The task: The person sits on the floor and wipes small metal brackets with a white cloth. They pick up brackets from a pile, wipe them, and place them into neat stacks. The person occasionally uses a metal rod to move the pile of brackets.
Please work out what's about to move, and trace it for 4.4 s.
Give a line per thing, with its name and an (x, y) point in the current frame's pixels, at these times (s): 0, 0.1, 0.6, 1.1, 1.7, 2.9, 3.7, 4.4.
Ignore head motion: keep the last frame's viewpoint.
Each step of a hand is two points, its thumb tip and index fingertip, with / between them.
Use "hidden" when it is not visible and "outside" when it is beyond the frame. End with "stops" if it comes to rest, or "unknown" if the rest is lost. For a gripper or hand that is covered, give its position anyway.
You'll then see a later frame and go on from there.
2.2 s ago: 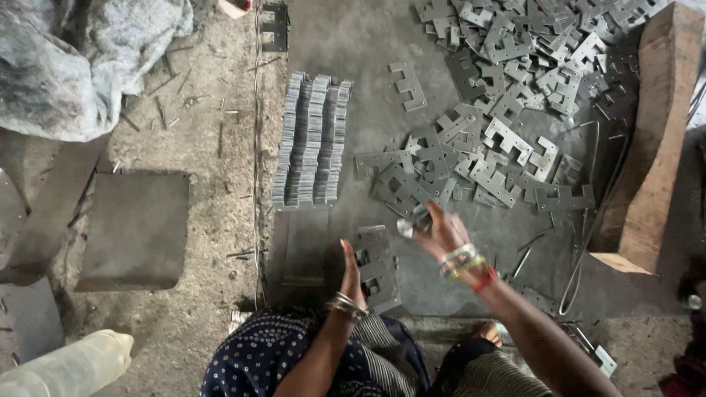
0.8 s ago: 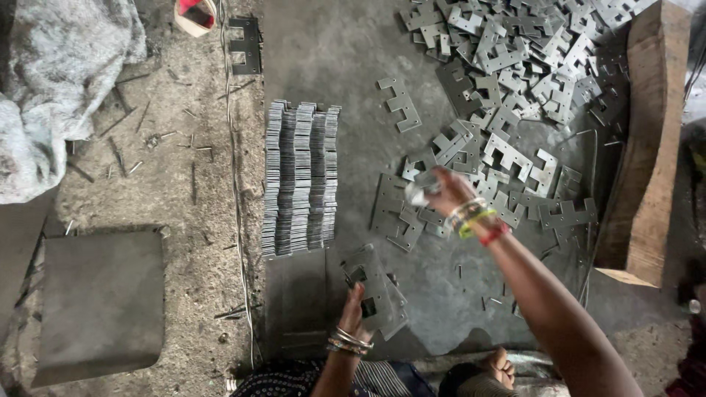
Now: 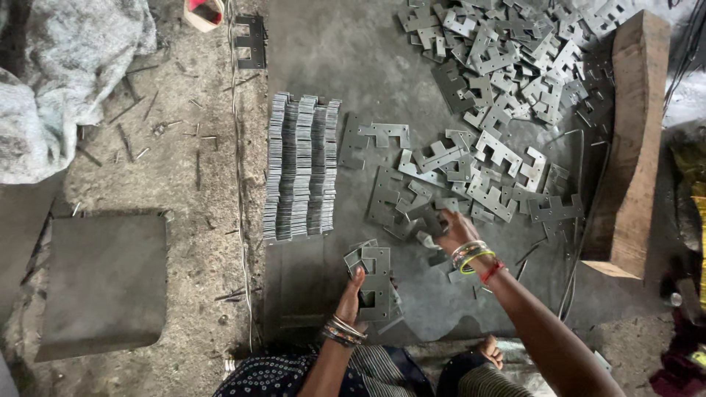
bunch of E-shaped metal brackets: (373, 280) (373, 282) (378, 287) (375, 286) (380, 291) (376, 281) (386, 298) (385, 303)
left hand: (360, 266)/(383, 276) (359, 264)/(383, 273) (367, 262)/(391, 273) (377, 273)/(381, 268) (380, 277)/(382, 269) (358, 270)/(380, 268) (360, 274)/(397, 281) (363, 280)/(382, 283)
right hand: (427, 236)/(439, 221) (426, 237)/(430, 229) (462, 252)/(470, 232) (456, 260)/(470, 234) (454, 230)/(472, 209) (466, 256)/(462, 240) (447, 270)/(446, 248) (456, 268)/(453, 260)

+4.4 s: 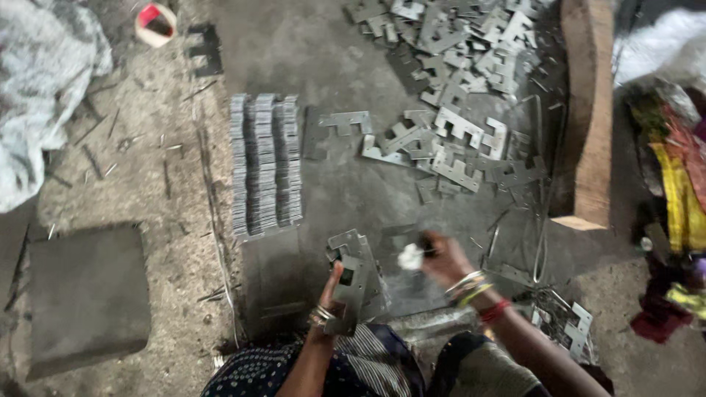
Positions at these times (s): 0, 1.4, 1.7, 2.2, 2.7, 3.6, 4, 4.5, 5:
bunch of E-shaped metal brackets: (355, 278) (406, 259) (403, 265) (414, 259) (284, 243) (236, 232) stops
bent metal rod: (542, 191) (542, 191) (542, 191) (542, 191) (542, 191) (542, 191) (542, 191) (545, 181) (549, 171)
left hand: (341, 264)/(361, 265) (359, 242)/(370, 222) (369, 252)/(375, 227) (400, 266)/(402, 246) (290, 265)/(278, 236) (367, 322)/(358, 310) (470, 392)/(460, 348) outside/(468, 345) (347, 301)/(346, 281)
right hand: (429, 242)/(425, 235) (417, 273)/(427, 240) (416, 278)/(430, 240) (420, 280)/(435, 242) (418, 277)/(427, 245) (417, 278)/(416, 250) (412, 272)/(410, 249) (441, 228)/(456, 211) (515, 226)/(524, 231)

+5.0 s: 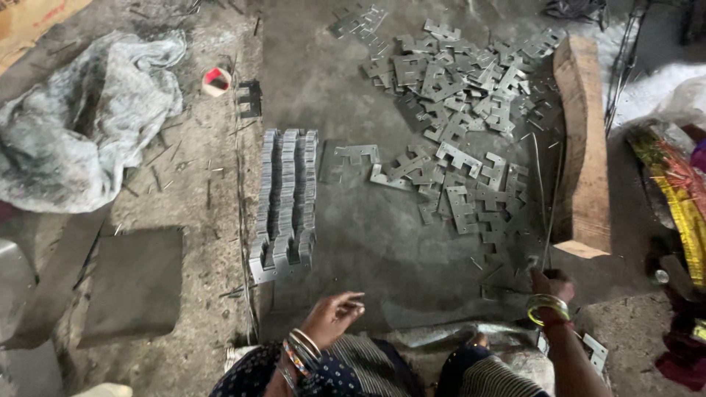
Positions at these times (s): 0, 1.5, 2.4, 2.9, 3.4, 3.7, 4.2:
bent metal rod: (547, 204) (432, 186) (501, 127) (467, 154) (441, 168) (434, 164) (506, 224)
left hand: (360, 312)/(361, 296) (351, 280)/(349, 279) (365, 275)/(350, 253) (380, 281)/(353, 244) (384, 289)/(372, 260) (377, 288)/(364, 260) (384, 283)/(370, 255)
right hand: (528, 259)/(541, 266) (457, 238)/(464, 220) (519, 196)/(530, 179) (476, 215)/(476, 205) (464, 225)/(464, 204) (457, 214)/(452, 197) (545, 266)/(552, 249)

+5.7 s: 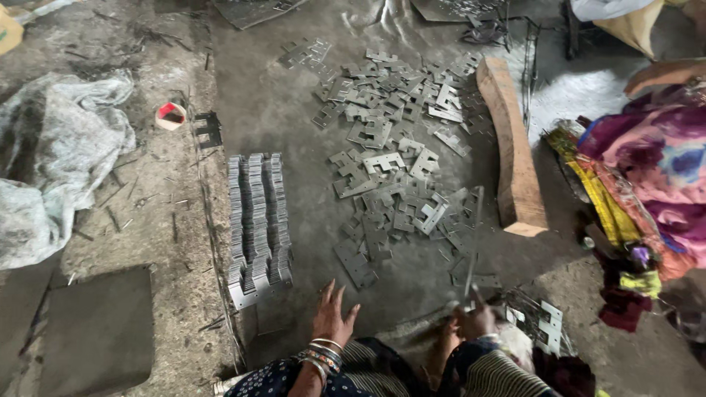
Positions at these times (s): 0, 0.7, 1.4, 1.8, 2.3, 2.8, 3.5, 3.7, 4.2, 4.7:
bent metal rod: (475, 243) (495, 259) (460, 175) (435, 180) (389, 133) (410, 230) (484, 192) (489, 207) stops
left hand: (357, 307)/(341, 286) (357, 309)/(342, 288) (347, 314)/(332, 296) (351, 313)/(336, 296) (346, 312)/(335, 300) (354, 310)/(342, 295) (363, 312)/(353, 296) (367, 319)/(358, 305) (367, 309)/(360, 297) (367, 308)/(359, 294)
right hand: (457, 302)/(471, 282) (478, 319)/(491, 302) (467, 231)/(476, 217) (446, 230)/(458, 220) (407, 178)/(408, 167) (447, 309)/(450, 281) (490, 247)/(498, 233) (439, 240)/(443, 222) (413, 265)/(416, 240) (415, 250)/(426, 230)

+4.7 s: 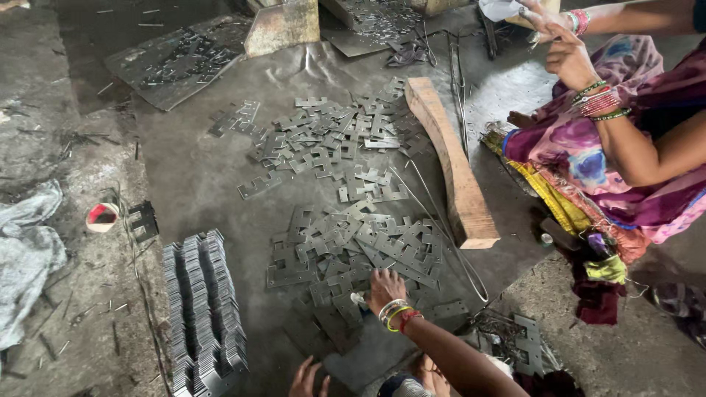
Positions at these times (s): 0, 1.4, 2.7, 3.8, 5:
bunch of E-shaped metal brackets: hidden (310, 364) (312, 348) (308, 373) (298, 387)
left hand: (331, 368)/(322, 354) (309, 359)/(307, 351) (316, 363)/(318, 364) (313, 368)/(295, 369) (306, 386)/(290, 377)
right hand: (367, 298)/(375, 274) (385, 312)/(371, 300) (386, 311)/(379, 301) (378, 355)/(357, 332) (356, 325)/(358, 305)

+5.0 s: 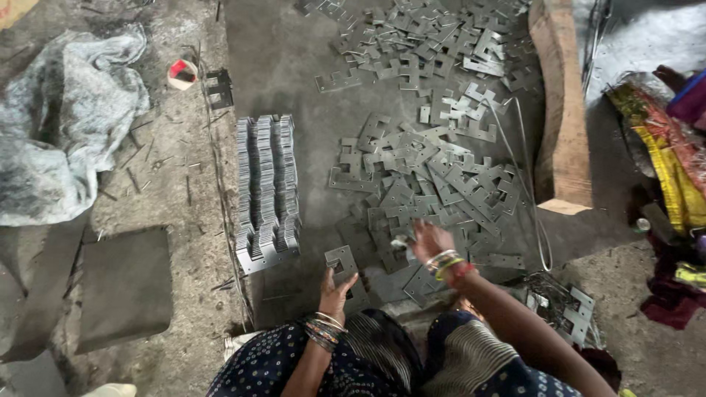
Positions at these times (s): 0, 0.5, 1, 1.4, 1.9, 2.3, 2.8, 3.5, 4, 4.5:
E-shaped metal bracket: (428, 281) (428, 281) (428, 281) (428, 281) (428, 281) (428, 281) (429, 274) (431, 264) (424, 242) hidden
left hand: (353, 275)/(339, 264) (349, 273)/(340, 262) (332, 270)/(334, 265) (314, 260)/(343, 257) (315, 258)/(339, 255) (346, 284)/(344, 265) (346, 263)/(352, 271) (327, 264)/(337, 258) (349, 258)/(354, 253) (338, 256)/(358, 257)
right hand: (412, 239)/(419, 222) (411, 230)/(413, 219) (392, 223)/(388, 206) (404, 228)/(413, 215) (423, 227)/(425, 216) (392, 238)/(392, 219) (371, 171)/(368, 153) (445, 249)/(437, 238) (421, 257)/(418, 241) (409, 221)/(414, 197)

